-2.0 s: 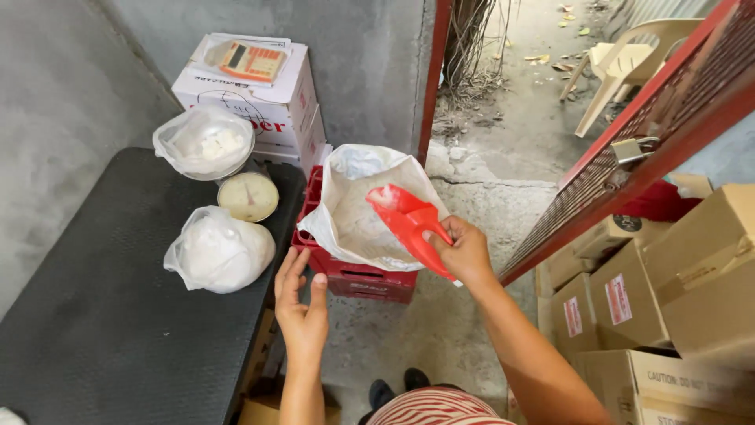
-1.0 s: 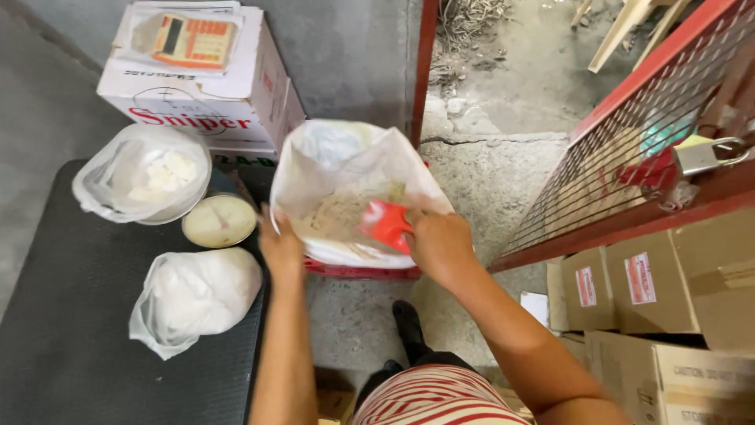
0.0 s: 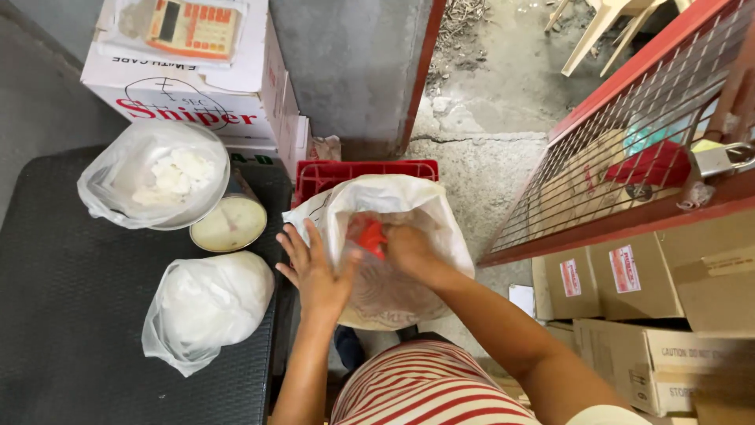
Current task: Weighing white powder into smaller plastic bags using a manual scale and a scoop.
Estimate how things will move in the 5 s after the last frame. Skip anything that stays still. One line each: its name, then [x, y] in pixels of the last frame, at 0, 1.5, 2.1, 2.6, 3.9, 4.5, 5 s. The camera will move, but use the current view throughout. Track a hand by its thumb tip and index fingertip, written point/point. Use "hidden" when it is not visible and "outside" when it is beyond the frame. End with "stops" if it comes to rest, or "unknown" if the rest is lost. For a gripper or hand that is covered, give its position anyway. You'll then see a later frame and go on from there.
red plastic scoop: [370, 236] [361, 214] [388, 255] [391, 289] [151, 170] [96, 161] [205, 181]
large white woven sack: [387, 250] [405, 237] [397, 242] [378, 234] [365, 239] stops
small clear plastic bag of white powder: [156, 175] [156, 175] [156, 175] [156, 175] [131, 173] [146, 187] [149, 167]
left hand: [359, 254]/[305, 222] [339, 207]/[336, 184] [328, 240]/[316, 211] [341, 308]/[318, 274] [136, 225]/[103, 205] [122, 216]/[102, 203] [52, 283]/[10, 264]
right hand: [382, 247]/[385, 239] [365, 216]/[373, 211] [404, 271]/[413, 270] [417, 301]/[424, 307] [176, 170]/[168, 150] [115, 160]/[127, 163] [231, 188]/[241, 189]

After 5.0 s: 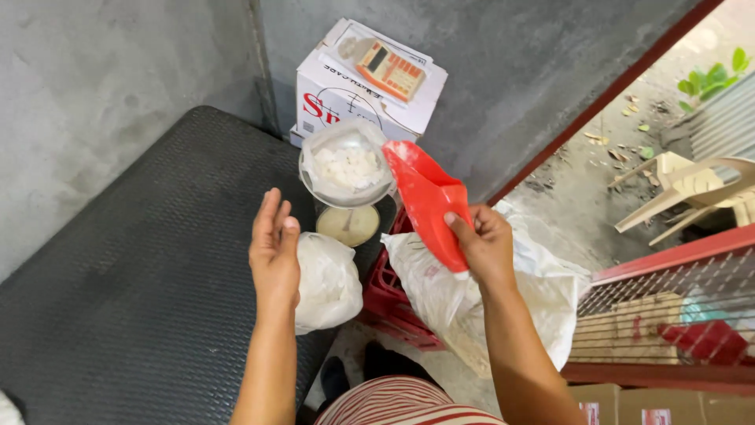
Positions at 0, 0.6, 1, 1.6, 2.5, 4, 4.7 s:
red plastic scoop: [429, 201] [525, 320] [597, 410] [570, 402] [464, 291] [481, 309] [537, 358]
large white woven sack: [495, 295] [495, 295] [495, 295] [495, 295] [494, 303] [485, 311] [463, 289]
left hand: [294, 221]/[275, 193] [364, 294]/[352, 261] [445, 358]/[439, 324] [485, 385]/[478, 349] [465, 277]/[457, 253] [474, 295]/[466, 265] [455, 338]/[433, 303]
right hand: [448, 215]/[452, 219] [544, 341]/[543, 346] outside outside [477, 312]/[478, 306] [495, 325]/[497, 315] [567, 377]/[569, 373]

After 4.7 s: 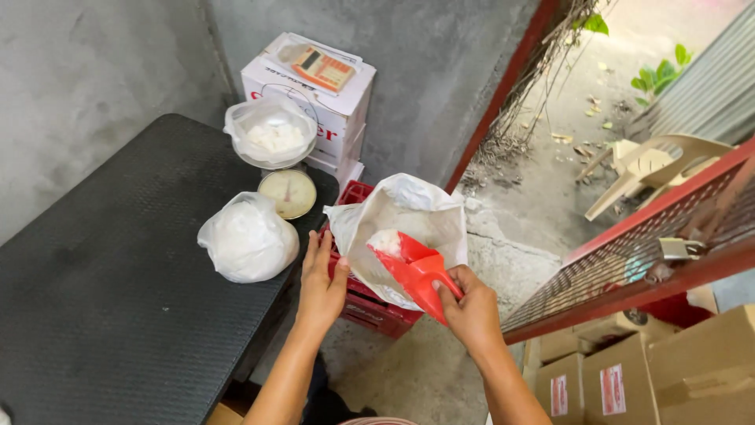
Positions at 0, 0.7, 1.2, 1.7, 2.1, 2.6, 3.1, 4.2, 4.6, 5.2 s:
red plastic scoop: [415, 270] [322, 172] [281, 115] [254, 102] [261, 103] [341, 150] [431, 238] [440, 281] [428, 268] [412, 256]
large white woven sack: [403, 236] [403, 236] [403, 236] [403, 236] [403, 236] [403, 236] [403, 236] [420, 255] [422, 274] [423, 271]
small clear plastic bag of white powder: [271, 130] [271, 130] [259, 129] [262, 137] [256, 134] [267, 131] stops
left hand: [344, 260]/[325, 233] [238, 184]/[213, 159] [245, 149]/[229, 126] [249, 145]/[234, 131] [230, 140]/[213, 120] [263, 165]/[246, 133] [323, 209]/[313, 181] [367, 244]/[365, 223] [415, 235]/[418, 198] [418, 191]/[419, 188]
right hand: [439, 282]/[444, 281] [346, 178]/[353, 175] [296, 113]/[300, 101] [261, 102]/[264, 105] [277, 108]/[281, 101] [361, 165]/[365, 166] [453, 259]/[458, 261] [445, 297]/[458, 289] [436, 281]/[440, 277] [420, 271]/[421, 269]

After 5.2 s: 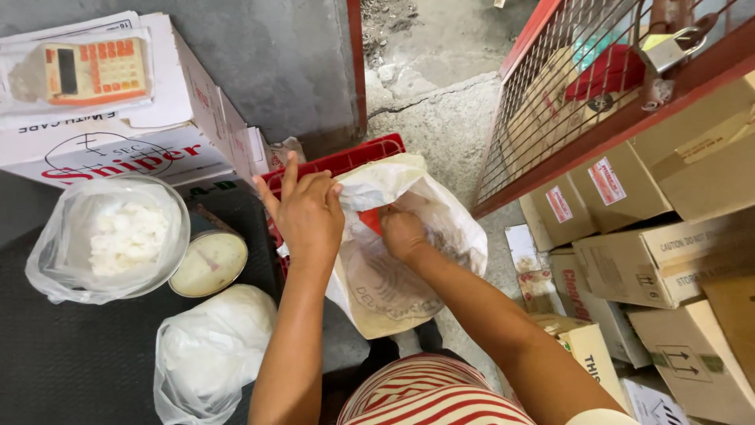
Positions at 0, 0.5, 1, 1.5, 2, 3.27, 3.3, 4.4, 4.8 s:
red plastic scoop: [372, 220] [385, 232] [422, 267] [316, 261] [138, 216] [245, 208] [262, 206] [357, 240] [357, 240]
large white woven sack: [399, 246] [400, 243] [382, 233] [363, 243] stops
left hand: [334, 186]/[332, 181] [336, 190]/[331, 182] [320, 231]/[300, 212] [176, 333]/[147, 323] [111, 306]/[56, 294] [133, 342]/[79, 328] [152, 340]/[100, 324] [319, 330]/[288, 309] [213, 334]/[171, 317]
right hand: [390, 228]/[389, 224] [399, 244]/[408, 233] [460, 292]/[471, 283] [357, 283]/[364, 268] [134, 232]/[131, 211] [250, 225]/[261, 221] [269, 223]/[278, 221] [408, 240]/[405, 228] [350, 228]/[344, 222]

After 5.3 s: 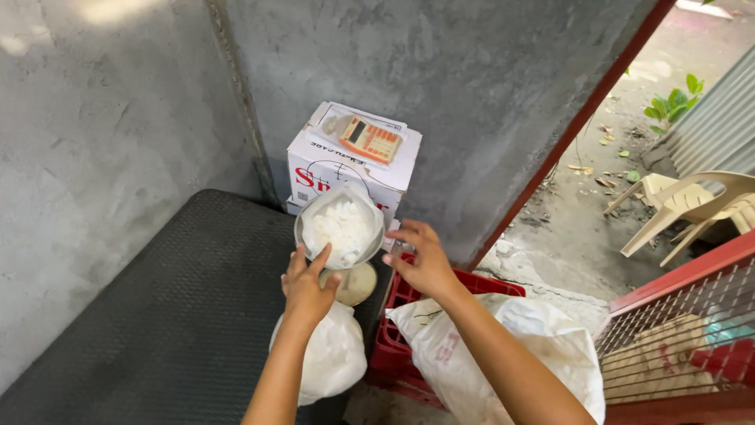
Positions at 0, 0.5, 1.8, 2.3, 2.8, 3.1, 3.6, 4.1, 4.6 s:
small clear plastic bag of white powder: [340, 227] [346, 239] [340, 227] [331, 240] stops
left hand: [339, 278]/[328, 245] [306, 245]/[310, 229] [310, 230]/[317, 211] [281, 353]/[275, 310] outside outside outside [335, 297]/[292, 234] [313, 246]/[312, 238]
right hand: [387, 259]/[388, 236] [371, 210]/[366, 203] [374, 205]/[365, 192] [462, 282]/[446, 257] outside/[610, 423] outside [512, 414]/[512, 381] [368, 270]/[370, 206] [340, 214]/[340, 212]

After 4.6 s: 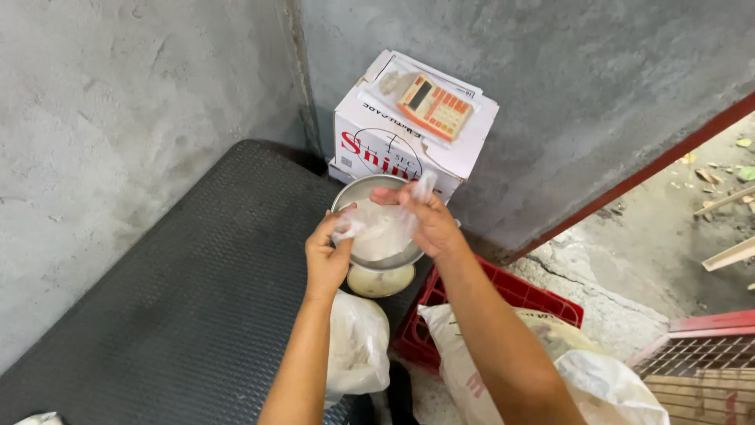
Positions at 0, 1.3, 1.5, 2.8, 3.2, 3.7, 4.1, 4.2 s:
left hand: [356, 236]/[356, 227] [384, 221]/[390, 201] [392, 226]/[402, 225] [382, 219]/[384, 226] [374, 215]/[375, 218] [388, 227]/[387, 230] [390, 224]/[388, 224] [390, 223]/[387, 223]
right hand: [393, 204]/[392, 201] [410, 230]/[404, 222] [404, 245]/[396, 237] [401, 229]/[408, 220] [396, 241]/[394, 223] [402, 242]/[396, 236] [403, 246]/[396, 240] [397, 250]/[394, 241]

